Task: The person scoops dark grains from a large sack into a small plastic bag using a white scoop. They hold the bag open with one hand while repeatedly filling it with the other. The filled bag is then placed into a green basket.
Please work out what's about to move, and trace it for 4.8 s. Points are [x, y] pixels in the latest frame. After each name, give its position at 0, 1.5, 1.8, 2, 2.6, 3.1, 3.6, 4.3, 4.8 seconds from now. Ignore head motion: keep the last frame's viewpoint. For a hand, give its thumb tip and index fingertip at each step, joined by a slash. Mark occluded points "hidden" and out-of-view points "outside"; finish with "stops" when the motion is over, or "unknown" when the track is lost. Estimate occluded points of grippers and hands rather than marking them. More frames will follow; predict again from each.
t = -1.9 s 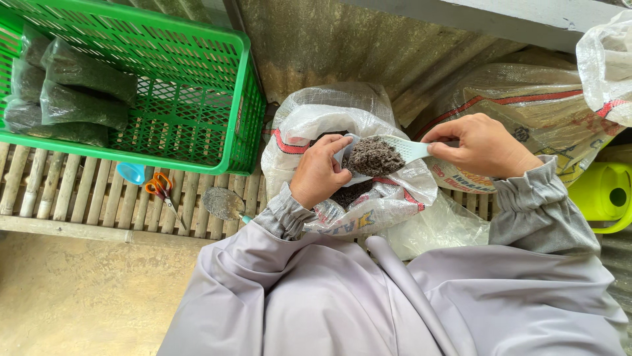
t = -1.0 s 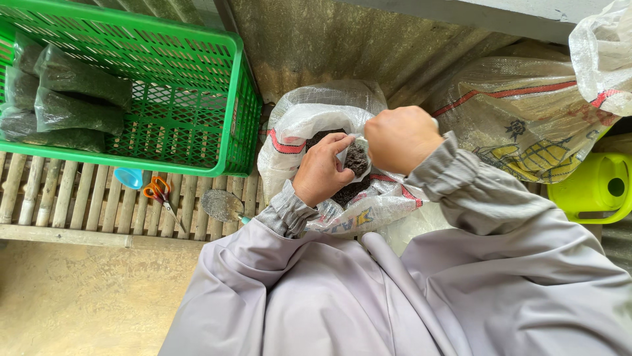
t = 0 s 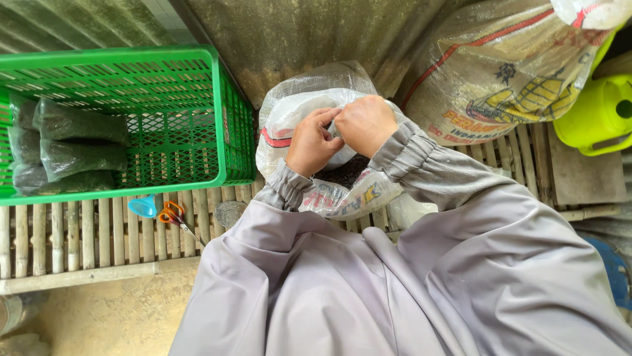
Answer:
white plastic scoop: [334, 127] [358, 141] [350, 141] [357, 139] [372, 142] [401, 141] [404, 145] [385, 143] [391, 138]
small clear plastic bag: [338, 148] [349, 162] [355, 174] [355, 174] [358, 175] [355, 169] [366, 159] [375, 154] [374, 153]
left hand: [342, 139]/[342, 110] [331, 171]/[340, 151] [339, 183]/[351, 165] [341, 182]/[351, 162] [342, 188]/[355, 169] [345, 179]/[352, 155] [356, 160]/[361, 130] stops
right hand: [349, 126]/[353, 129] [371, 144]/[375, 145] [363, 146]/[364, 144] [372, 144]/[372, 140] [391, 146]/[389, 141] [433, 147]/[428, 140] [442, 144]/[437, 135] [410, 141]/[422, 144] [420, 141]/[437, 143]

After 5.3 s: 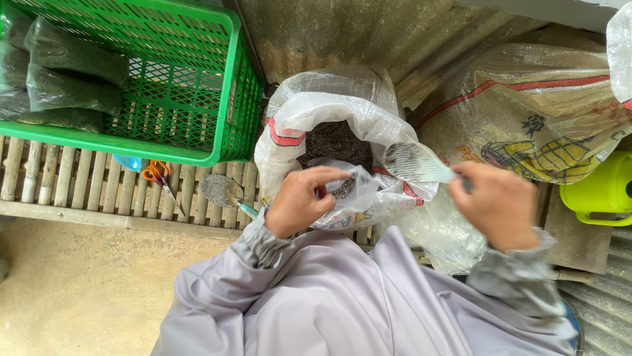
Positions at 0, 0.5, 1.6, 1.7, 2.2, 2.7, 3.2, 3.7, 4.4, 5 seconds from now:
white plastic scoop: [420, 164] [343, 142] [342, 147] [348, 147] [395, 161] [386, 165] [415, 149] [353, 186] [354, 188] [385, 168]
small clear plastic bag: [348, 188] [346, 189] [343, 189] [344, 190] [349, 179] [350, 171] [345, 153] [329, 147] stops
left hand: [329, 196]/[348, 173] [329, 205]/[343, 196] [326, 203]/[341, 188] [327, 204]/[341, 188] [333, 179]/[343, 155] [337, 174]/[345, 145] [330, 154]/[339, 130] [311, 151]/[320, 126] [309, 156]/[319, 131] [315, 153]/[321, 140]
right hand: [456, 178]/[457, 169] [361, 151]/[362, 151] [367, 161]/[363, 156] [375, 162]/[369, 156] [432, 177]/[429, 164] [419, 190]/[419, 175] [450, 181]/[451, 167] [374, 187]/[375, 186] [378, 188]/[376, 182] [416, 170]/[411, 163]

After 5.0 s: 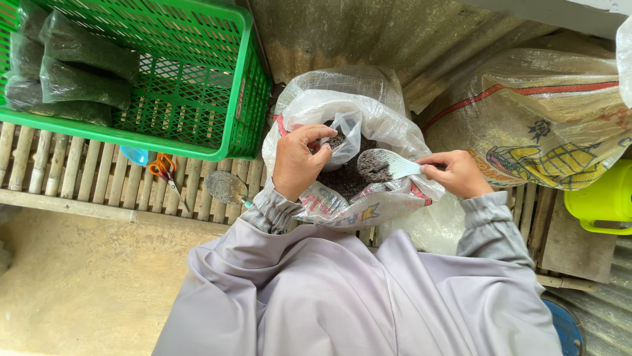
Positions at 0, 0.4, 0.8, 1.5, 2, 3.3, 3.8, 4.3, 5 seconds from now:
white plastic scoop: [392, 166] [420, 141] [395, 143] [369, 141] [429, 152] [368, 179] [426, 149] [396, 126] [367, 135]
small clear plastic bag: [342, 140] [348, 144] [350, 149] [359, 150] [343, 139] [343, 141] [349, 143] [354, 151] [359, 147]
left hand: [327, 146]/[333, 133] [334, 153]/[340, 131] [341, 157]/[346, 131] [344, 156]/[350, 131] [324, 139]/[330, 116] [326, 145]/[332, 120] [332, 149]/[339, 127] [340, 149]/[344, 122] [343, 148]/[348, 121]
right hand: [424, 168]/[419, 162] [466, 145]/[458, 135] [433, 140]/[429, 136] [395, 156]/[400, 159] [463, 161]/[464, 155] [395, 177]/[391, 173] [469, 151]/[460, 144] [435, 119]/[430, 114] [401, 143]/[406, 146]

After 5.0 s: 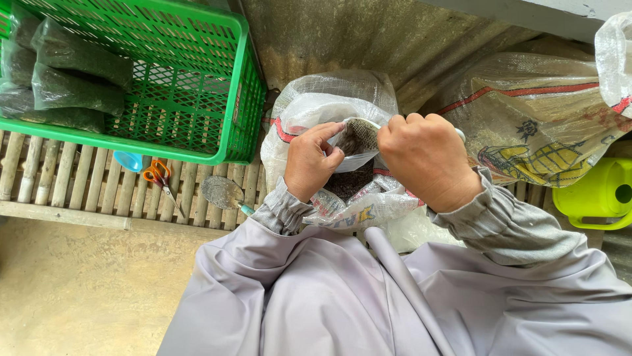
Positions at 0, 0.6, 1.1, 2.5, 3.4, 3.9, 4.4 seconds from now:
white plastic scoop: [361, 135] [368, 139] [380, 156] [357, 184] [383, 175] [409, 137] [379, 145]
small clear plastic bag: [354, 148] [350, 150] [340, 139] [343, 142] [338, 146] [341, 146] [345, 150]
left hand: [338, 150]/[343, 123] [333, 149]/[338, 123] [323, 146]/[326, 116] [329, 158]/[328, 144] [319, 145]/[325, 143] [325, 157]/[328, 141] [331, 155]/[334, 133]
right hand: [394, 143]/[399, 146] [399, 139]/[408, 143] [401, 162]/[404, 166] [378, 186]/[374, 181] [407, 178]/[402, 171] [448, 147]/[441, 138] [415, 143]/[412, 136]

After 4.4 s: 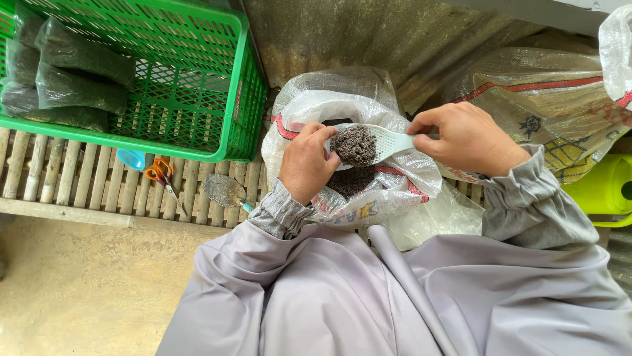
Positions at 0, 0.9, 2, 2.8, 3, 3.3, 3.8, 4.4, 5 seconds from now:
white plastic scoop: [380, 143] [360, 136] [347, 189] [381, 174] [405, 159] [394, 142] [363, 142] [354, 146] [364, 167]
left hand: [332, 154]/[335, 132] [331, 144]/[336, 124] [324, 155]/[327, 146] [317, 153]/[323, 135] [321, 155]/[326, 135] [335, 156]/[339, 135] [340, 157]/[344, 137] [332, 155]/[339, 134] [322, 156]/[329, 133]
right hand: [416, 140]/[413, 134] [390, 139]/[398, 142] [368, 188]/[363, 184] [407, 179]/[403, 171] [441, 167]/[432, 158] [438, 142]/[429, 132] [393, 140]/[398, 139] [385, 147]/[387, 149] [384, 171]/[384, 167]

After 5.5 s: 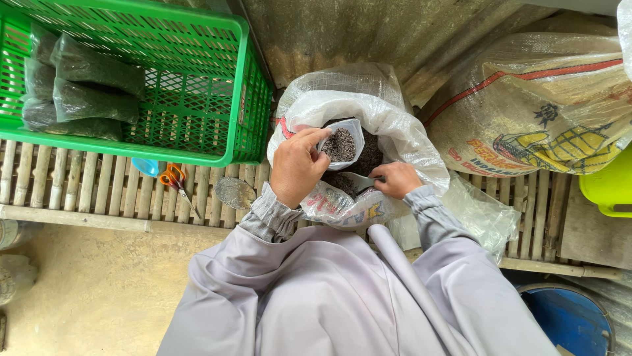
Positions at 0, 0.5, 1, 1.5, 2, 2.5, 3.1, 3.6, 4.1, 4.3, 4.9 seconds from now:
white plastic scoop: [355, 181] [388, 166] [411, 130] [370, 135] [372, 133] [377, 168] [355, 179] [352, 181] [392, 165] [419, 147] [367, 141]
left hand: [323, 154]/[330, 131] [324, 154]/[329, 128] [331, 155]/[336, 127] [334, 154]/[340, 126] [329, 150]/[335, 122] [325, 155]/[333, 129] [320, 156]/[328, 129] [321, 158]/[329, 129] [324, 157]/[331, 129] [329, 156]/[336, 128] [336, 158]/[342, 129]
right hand: [376, 183]/[373, 176] [417, 169]/[411, 162] [457, 129]/[448, 119] [405, 122]/[410, 119] [403, 128]/[412, 133] [398, 169]/[397, 164] [375, 179]/[371, 172] [369, 180]/[366, 173] [419, 169]/[416, 161] [455, 155]/[450, 148] [410, 132]/[418, 132]

